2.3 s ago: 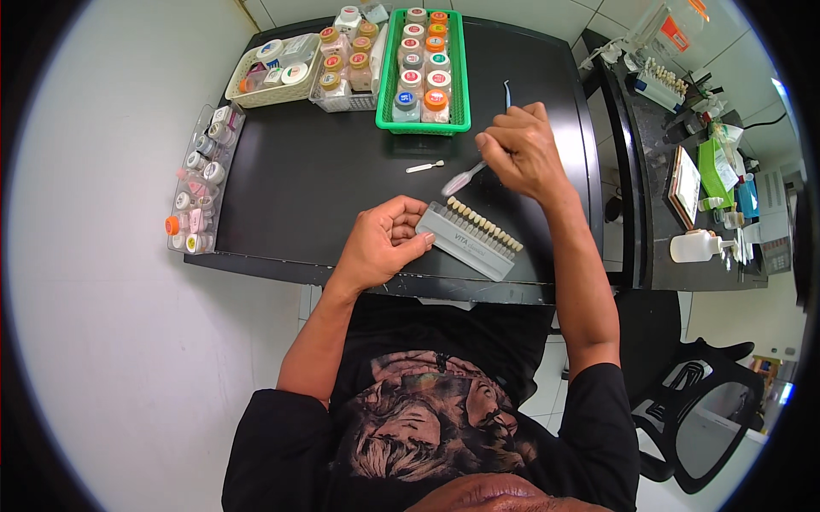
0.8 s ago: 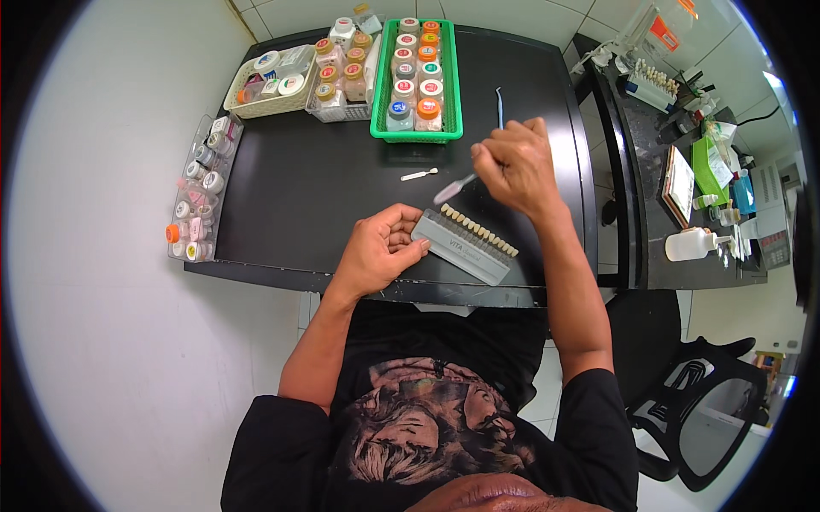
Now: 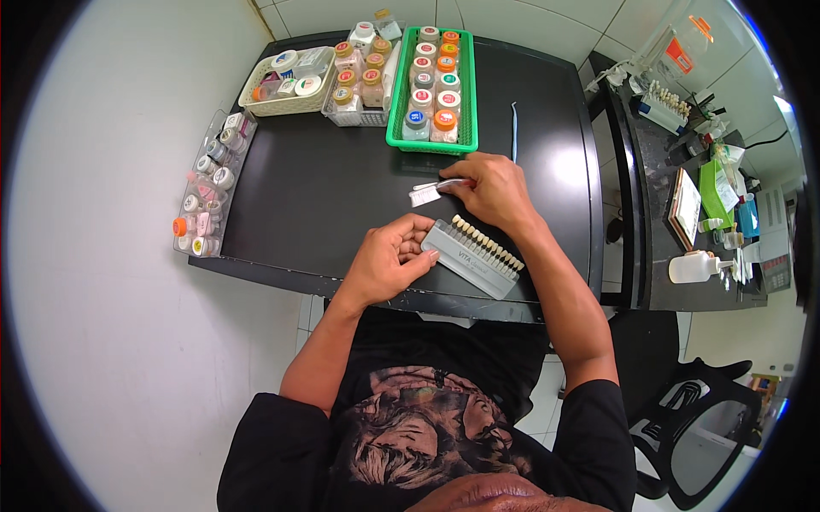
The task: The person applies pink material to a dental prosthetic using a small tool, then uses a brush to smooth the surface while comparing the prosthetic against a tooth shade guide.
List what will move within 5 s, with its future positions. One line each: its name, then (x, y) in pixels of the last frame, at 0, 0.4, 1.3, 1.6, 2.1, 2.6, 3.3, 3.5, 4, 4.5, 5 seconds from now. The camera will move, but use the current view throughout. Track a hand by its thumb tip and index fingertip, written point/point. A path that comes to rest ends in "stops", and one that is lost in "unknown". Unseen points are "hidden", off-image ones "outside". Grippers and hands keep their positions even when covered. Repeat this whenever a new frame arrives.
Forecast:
pink toothbrush: (459, 183) (465, 185) (485, 181) (486, 189) (471, 184) (470, 189) (461, 192) (459, 193) (503, 145) (496, 160) (500, 159)
tooth shade tab: (425, 186) (433, 194) (450, 212) (448, 214) (448, 213) (444, 216) (440, 220) (440, 222) (442, 212) (445, 218) (447, 219)
tooth shade tab: (452, 224) (452, 223) (451, 222) (451, 223) (451, 221) (448, 221) (446, 223) (446, 224) (476, 183) (466, 186) (482, 177)
left hand: (436, 253)/(439, 229) (433, 249)/(437, 226) (431, 247)/(436, 227) (432, 248)/(436, 227) (432, 248)/(436, 225) (431, 247)/(435, 222) (431, 245)/(434, 221) (432, 246)/(434, 224) (431, 244)/(433, 215) (435, 250)/(434, 216) (471, 199)/(473, 167)
right hand: (451, 183)/(447, 170) (470, 189)/(471, 180) (467, 200)/(470, 197) (462, 199)/(481, 201) (461, 199)/(464, 197) (459, 204)/(462, 202) (453, 210)/(467, 207) (450, 210)/(470, 210) (490, 165)/(501, 177) (487, 167)/(498, 180) (494, 167)/(504, 176)

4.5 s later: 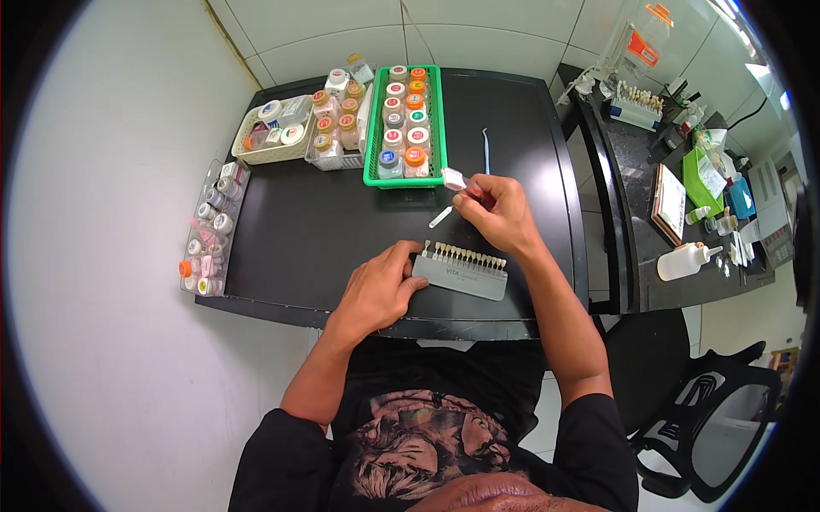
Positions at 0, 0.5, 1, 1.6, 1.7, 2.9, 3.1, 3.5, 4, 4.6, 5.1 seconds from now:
pink toothbrush: (468, 188) (472, 186) (477, 178) (472, 172) (468, 178) (491, 213) (485, 217) (484, 225) (474, 206) (472, 197) (483, 188)
tooth shade tab: (442, 216) (456, 206) (439, 198) (431, 187) (427, 193) (450, 213) (449, 211) (450, 216) (441, 213) (430, 210) (432, 198)
left hand: (420, 279)/(416, 248) (448, 228)/(445, 198) (433, 204)/(434, 201) (424, 194)/(433, 174) (425, 195)/(431, 171) (435, 218)/(436, 190) (430, 215)/(434, 189) (433, 218)/(439, 198) (436, 212)/(448, 207) (428, 204)/(439, 200) (425, 199)/(432, 193)
right hand: (459, 196)/(473, 206) (466, 195)/(479, 202) (472, 176)/(479, 189) (483, 170)/(479, 180) (479, 174)/(478, 181) (477, 202)/(463, 183) (472, 204)/(462, 189) (467, 209)/(461, 200) (460, 210)/(462, 194) (476, 183)/(500, 196) (480, 177)/(506, 197)

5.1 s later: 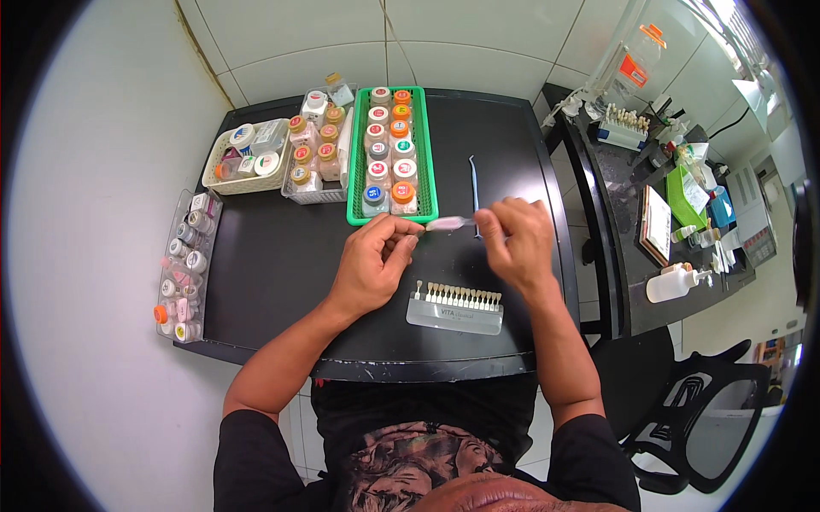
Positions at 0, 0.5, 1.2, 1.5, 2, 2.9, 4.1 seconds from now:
pink toothbrush: (473, 221) (472, 217) (481, 217) (474, 223) (470, 225) (456, 234) (463, 228)
left hand: (412, 236)/(418, 228) (413, 238)/(417, 234) (403, 233)/(407, 230) stops

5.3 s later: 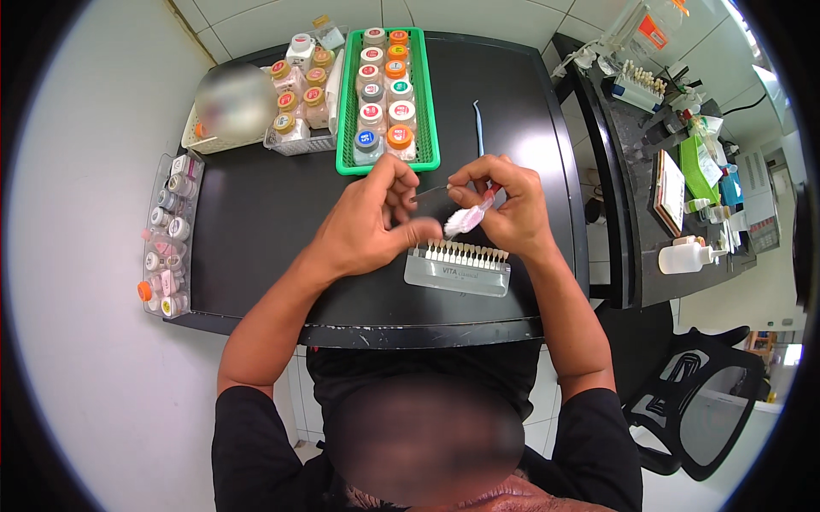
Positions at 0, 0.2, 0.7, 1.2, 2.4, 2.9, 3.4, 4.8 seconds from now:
pink toothbrush: (487, 202) (467, 210) (456, 214) (442, 217) (433, 227) (435, 227) (437, 214) (463, 192)
tooth shade tab: (432, 191) (429, 208) (437, 220) (431, 232) (425, 243) stops
tooth shade tab: (428, 250) (428, 250) (430, 244) (433, 241) (431, 244) (433, 245) (438, 238) (425, 187)
left hand: (428, 209)/(406, 184) (410, 281)/(397, 214) (411, 278)/(405, 227) (410, 276)/(403, 225) (413, 276)/(405, 228) (412, 276)/(407, 229) (413, 275)/(411, 229) (422, 197)/(439, 186)
right hand: (454, 192)/(458, 185) (458, 201)/(451, 193) (456, 207)/(446, 204) (447, 207)/(441, 203) (443, 230)/(446, 217) (446, 234)/(449, 221) (452, 226)/(458, 217) (445, 185)/(455, 175)

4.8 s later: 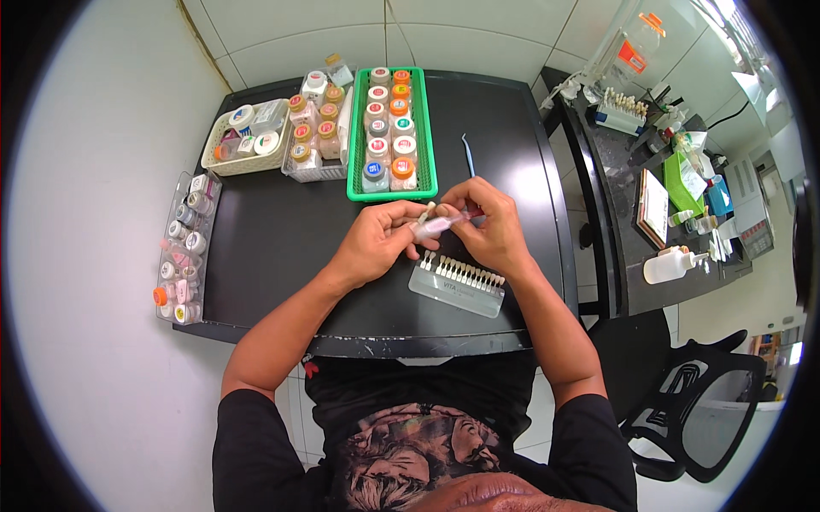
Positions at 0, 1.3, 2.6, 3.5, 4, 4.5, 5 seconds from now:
pink toothbrush: (459, 218) (458, 225) (483, 217) (490, 231) (458, 211) (455, 209) (462, 200)
tooth shade tab: (425, 214) (431, 214) (439, 228) (444, 239) (431, 230) (427, 226) (426, 222)
left hand: (422, 223)/(437, 213) (416, 231)/(432, 196) (426, 236)/(432, 214) (431, 237)/(441, 228) (431, 230)/(441, 217) (427, 227)/(436, 215) (425, 227)/(435, 215)
right hand: (443, 212)/(451, 203) (459, 211)/(475, 213) (453, 221)/(455, 203) (456, 230)/(451, 220) (460, 199)/(484, 209) (457, 200)/(486, 210) (464, 195)/(491, 207)

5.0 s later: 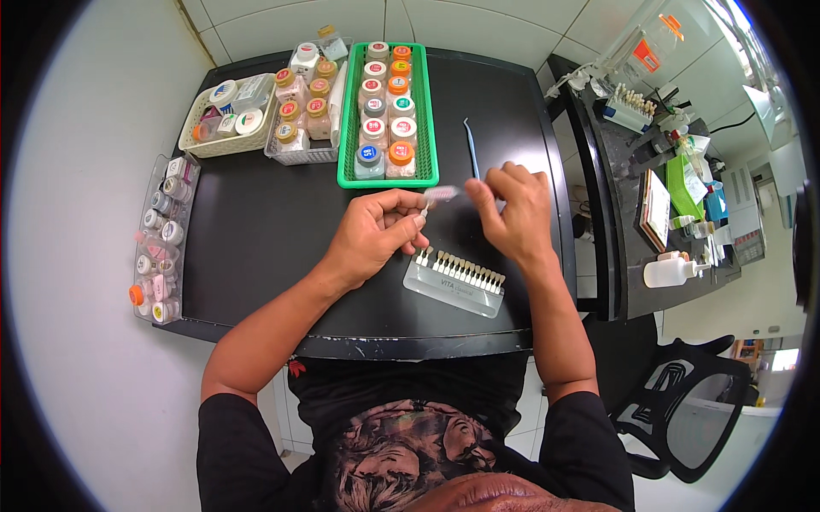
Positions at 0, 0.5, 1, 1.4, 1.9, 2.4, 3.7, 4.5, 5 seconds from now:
pink toothbrush: (464, 191) (475, 190) (478, 184) (498, 183) (485, 217) (459, 202) (454, 197) (480, 234) (458, 206)
tooth shade tab: (424, 212) (427, 208) (428, 213) (437, 224) (444, 219) (434, 195) (422, 215) (441, 220) (437, 211)
left hand: (424, 218)/(434, 205) (424, 216)/(432, 203) (423, 222)/(433, 209) (431, 232)/(442, 216) (433, 232)/(435, 214) (421, 219)/(411, 188) (418, 220)/(406, 192) (430, 233)/(430, 217) (430, 228)/(434, 217)
right hand: (467, 185)/(494, 200) (471, 188)/(497, 201) (477, 178)/(501, 199) (472, 188)/(485, 191) (464, 218)/(452, 204) (465, 188)/(485, 201) (465, 183)/(491, 201) (448, 219)/(449, 206) (460, 195)/(487, 208)

